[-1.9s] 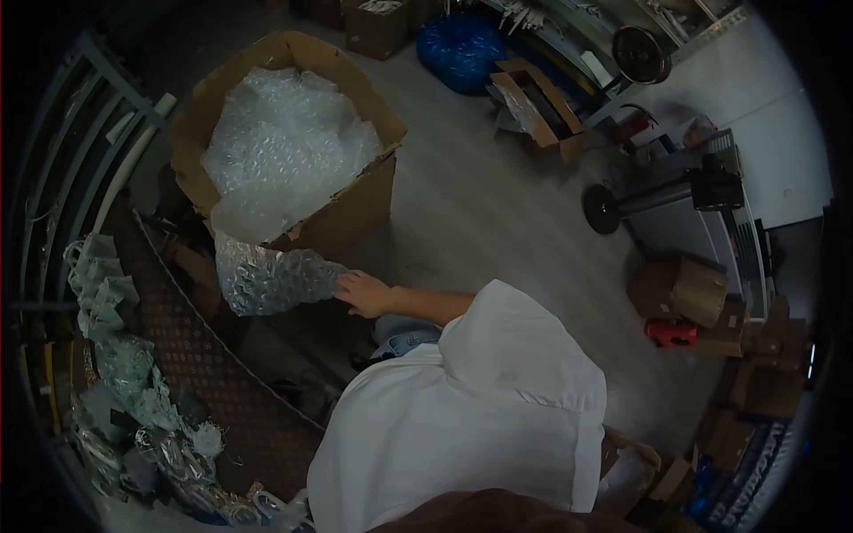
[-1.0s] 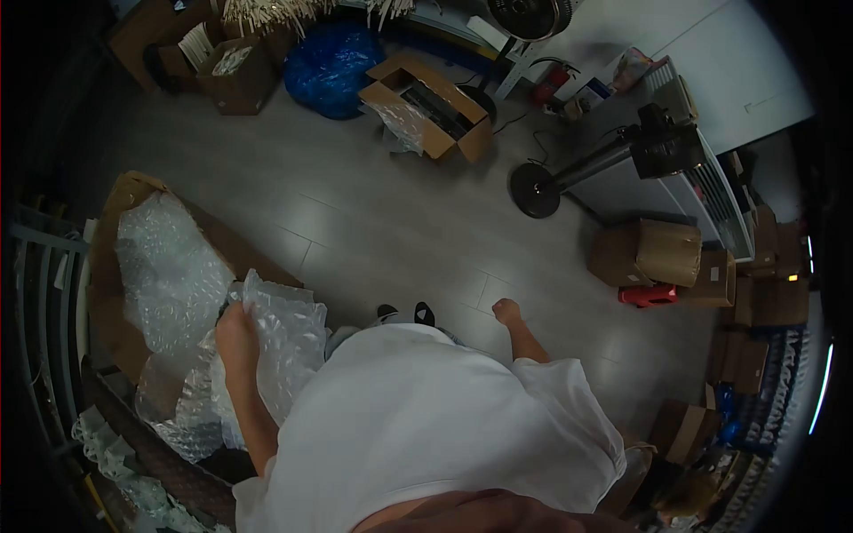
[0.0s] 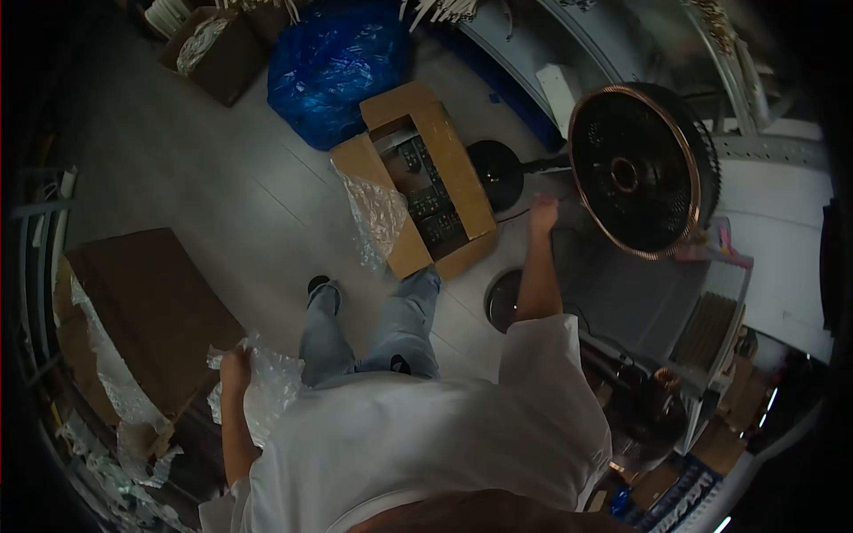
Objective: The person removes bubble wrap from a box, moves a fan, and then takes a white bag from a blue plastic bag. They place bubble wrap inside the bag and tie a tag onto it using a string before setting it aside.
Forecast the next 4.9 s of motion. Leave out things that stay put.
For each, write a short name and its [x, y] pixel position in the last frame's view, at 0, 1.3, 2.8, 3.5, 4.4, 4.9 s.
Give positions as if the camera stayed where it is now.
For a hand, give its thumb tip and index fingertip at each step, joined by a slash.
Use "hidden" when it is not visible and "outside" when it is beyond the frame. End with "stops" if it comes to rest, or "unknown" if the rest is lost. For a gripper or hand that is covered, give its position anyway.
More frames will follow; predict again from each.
long bubble wrap strip: [267, 386] [360, 408] outside outside outside outside
left hand: [250, 351]/[244, 359] [341, 384]/[336, 393] outside outside outside [211, 528]/outside
right hand: [535, 192]/[545, 193] [514, 191]/[519, 189] outside outside outside [189, 529]/[176, 524]

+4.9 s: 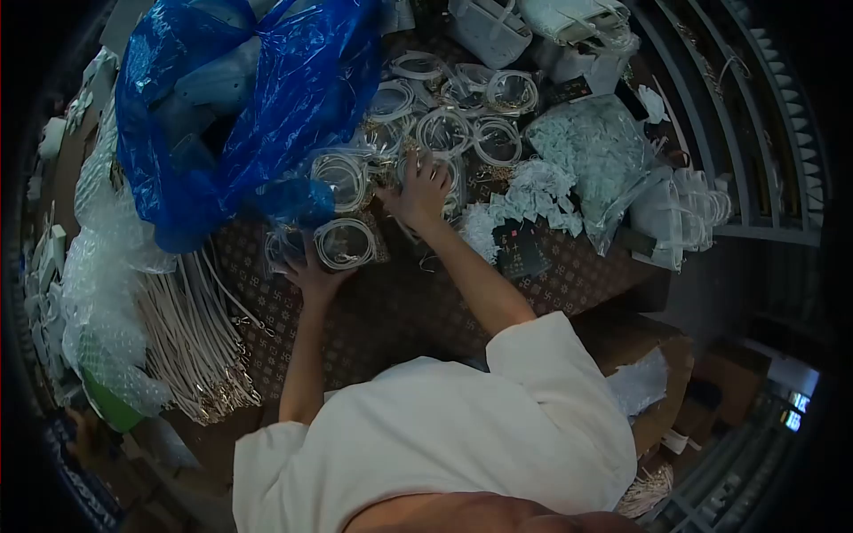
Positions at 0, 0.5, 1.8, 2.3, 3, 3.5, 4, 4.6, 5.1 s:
small white handbag: hidden hidden [342, 362] [342, 371] [350, 352] [345, 348] [348, 359] [343, 352] [326, 349]
coiled strap in clear packet: [346, 244] [366, 233] [337, 274] stops
coiled strap in clear packet: [287, 248] [306, 236] [298, 274] [298, 274] hidden hidden hidden hidden hidden
left hand: [353, 272]/[301, 239] [374, 266]/[332, 231] [286, 372]/[293, 368] [301, 386]/[302, 379] [346, 391]/[329, 354] [337, 377]/[332, 349] [341, 378]/[335, 351] [332, 359]/[331, 338] [328, 356]/[314, 334]
right hand: [381, 191]/[414, 150] [203, 140]/[203, 135] [374, 360]/[367, 333] [448, 287]/[450, 271] [546, 198]/[548, 197] [367, 339]/[359, 331] [366, 364]/[364, 354] [360, 393]/[344, 381] [341, 391]/[337, 388]

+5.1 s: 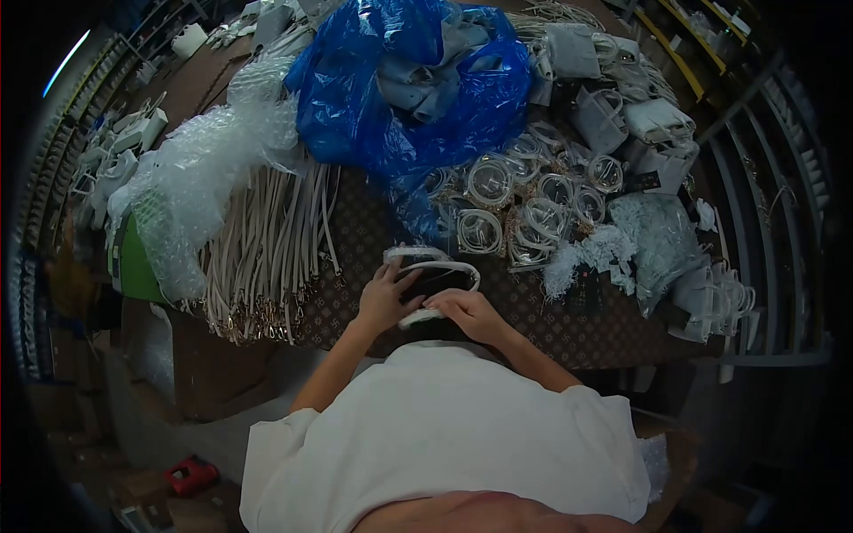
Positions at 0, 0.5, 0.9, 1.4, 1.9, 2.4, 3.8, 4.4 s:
small white handbag: [433, 280] [442, 291] [444, 283] [443, 279] [443, 275] [441, 279] [464, 289] [475, 295]
coiled strap in clear packet: hidden hidden [531, 238] [528, 237] [494, 210] [439, 274] [461, 282] hidden
right hand: [438, 311]/[431, 311] [455, 344]/[444, 344] [500, 248]/[495, 227] [485, 242]/[484, 223] [511, 224]/[508, 216] [478, 273]/[471, 266] [482, 292]/[481, 285] [466, 303]/[461, 301]

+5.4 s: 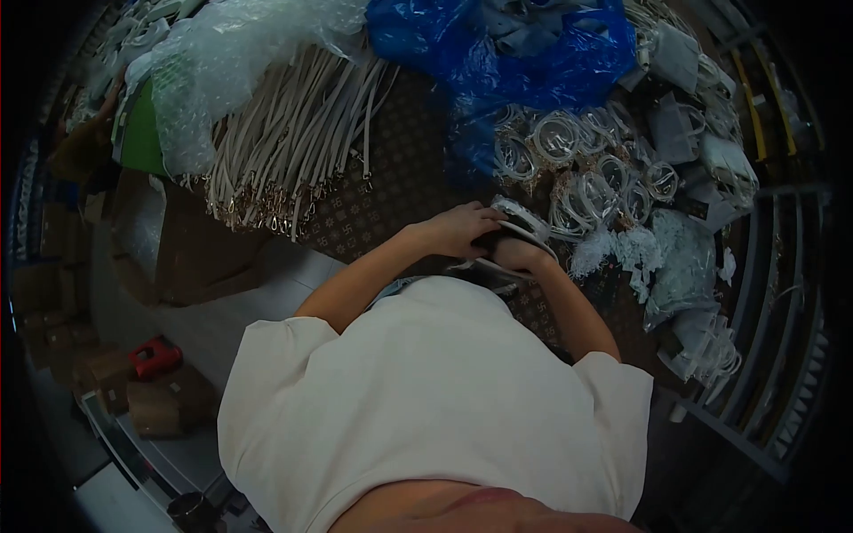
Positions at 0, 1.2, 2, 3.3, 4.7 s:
small white handbag: [513, 244] [471, 233] [471, 233] [471, 233] [482, 224]
small bubble wrap sheet: hidden [347, 49] [381, 186] [415, 152] [607, 159]
left hand: [481, 252]/[499, 227] [356, 64]/[347, 56] [320, 212]/[325, 186] [327, 158]/[330, 132] [449, 228]/[463, 200]
right hand: [484, 252]/[478, 245] [483, 186]/[467, 171] [433, 203]/[431, 161] [469, 173]/[499, 139] [592, 200]/[621, 182]

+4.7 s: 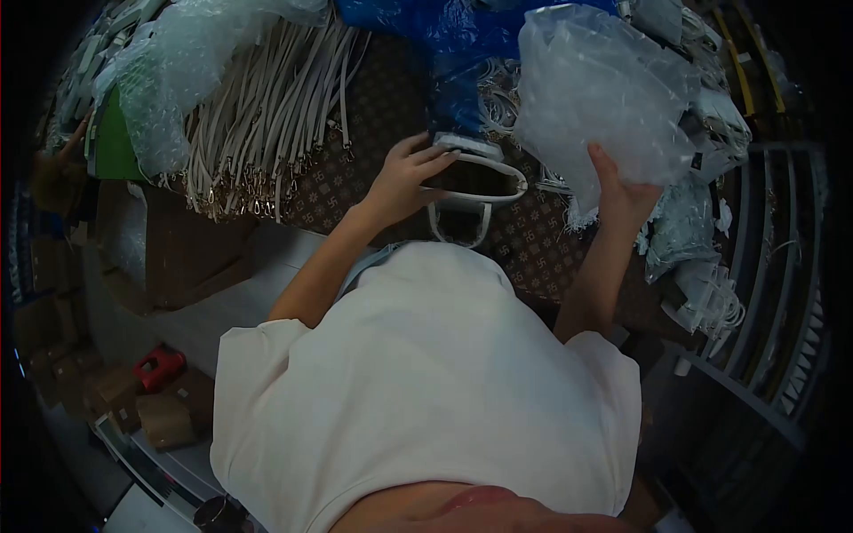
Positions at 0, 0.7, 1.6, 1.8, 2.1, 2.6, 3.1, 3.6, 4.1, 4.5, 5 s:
small white handbag: [473, 180] [467, 200] [478, 191] [481, 190] [478, 193] [477, 206] [475, 202] [479, 202] [472, 202] [430, 200] [437, 183]
small bubble wrap sheet: [602, 100] [462, 177] hidden hidden hidden hidden hidden hidden hidden hidden hidden
left hand: [439, 186]/[451, 155] [439, 200]/[443, 145] [447, 188]/[460, 157] [443, 181]/[445, 177] [435, 186]/[433, 185] [433, 222]/[437, 212] [437, 230]/[439, 220] [439, 235]/[441, 226] [430, 233]/[435, 223] [400, 251]/[396, 242] [420, 234]/[416, 227]
right hand: [592, 142]/[619, 123] [485, 187]/[479, 179] [463, 196]/[459, 192] [455, 191]/[446, 185] [473, 196]/[474, 196] [464, 208]/[455, 196] [452, 219]/[450, 210] [448, 227]/[441, 216] [438, 222]/[442, 216] [453, 179]/[459, 172] [434, 195]/[435, 181]

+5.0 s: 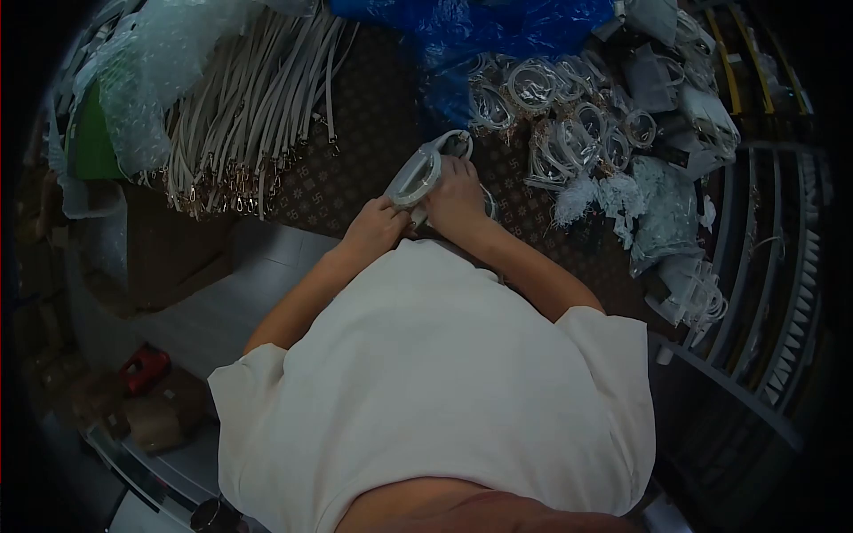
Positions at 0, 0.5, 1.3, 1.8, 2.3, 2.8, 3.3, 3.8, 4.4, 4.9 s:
small white handbag: [426, 180] [434, 185] [435, 187] [423, 171] [447, 164] stops
thin white tag string: hidden hidden hidden hidden [552, 250] [575, 250] [611, 245] [637, 224] [610, 208] [548, 195]
small black tag: hidden hidden hidden hidden [595, 233] [593, 231] [571, 169] [483, 227] [497, 205] [536, 198]
left hand: [410, 232]/[406, 225] [415, 233]/[410, 224] [366, 184]/[386, 171] [393, 192]/[393, 168] [543, 224]/[559, 218] [578, 228]/[594, 239] [585, 174]/[570, 166] [474, 226]/[482, 199] [496, 203]/[493, 191] [536, 203]/[537, 195]
right hand: [425, 192]/[426, 178] [426, 203]/[429, 195] [463, 180]/[460, 168] [533, 214]/[545, 214] [546, 271]/[545, 272] [560, 272]/[560, 265] [613, 247]/[613, 246] [639, 221]/[642, 214] [629, 208]/[621, 202] [552, 203]/[554, 205]

